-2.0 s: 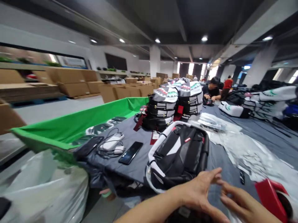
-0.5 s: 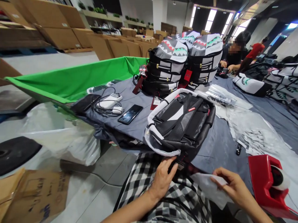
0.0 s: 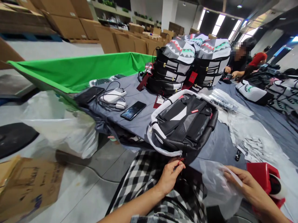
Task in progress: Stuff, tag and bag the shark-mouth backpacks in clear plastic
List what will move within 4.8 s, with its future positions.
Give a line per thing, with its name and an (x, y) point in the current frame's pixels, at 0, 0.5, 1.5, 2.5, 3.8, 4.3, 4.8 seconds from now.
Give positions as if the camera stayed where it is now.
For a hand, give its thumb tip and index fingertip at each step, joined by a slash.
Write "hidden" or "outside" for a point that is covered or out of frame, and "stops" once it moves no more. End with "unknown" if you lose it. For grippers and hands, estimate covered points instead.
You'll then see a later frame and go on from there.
translucent white wrapping sheet: (220, 185) (209, 172) (189, 165) (179, 159) hidden hidden (181, 158)
dark red hang tag with barcode: (187, 178) (183, 175) (184, 190) stops
left hand: (184, 164)/(184, 170) (180, 167)/(179, 164) (179, 164)/(176, 159) (180, 157)/(180, 154) unknown
right hand: (222, 173)/(217, 177) (213, 161)/(208, 163) (184, 157)/(188, 163) (181, 160)/(180, 163) unknown

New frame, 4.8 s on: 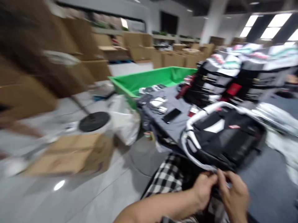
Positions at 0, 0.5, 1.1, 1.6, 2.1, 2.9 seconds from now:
translucent white wrapping sheet: (216, 173) (227, 191) (222, 189) (225, 192) (224, 181) (219, 185)
left hand: (221, 175)/(222, 173) (227, 180)/(220, 175) (226, 183)/(215, 176) (228, 183)/(216, 177) (231, 183)/(223, 179) (217, 173)/(214, 171)
right hand: (220, 174)/(221, 180) (239, 181)/(234, 185) outside outside (229, 185)/(233, 192) (225, 179)/(223, 180)

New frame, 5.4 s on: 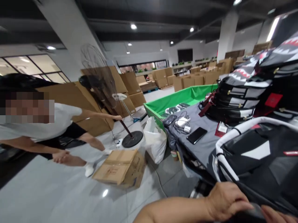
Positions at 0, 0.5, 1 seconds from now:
left hand: (259, 215)/(253, 209) (250, 200)/(251, 210) (245, 202)/(246, 208)

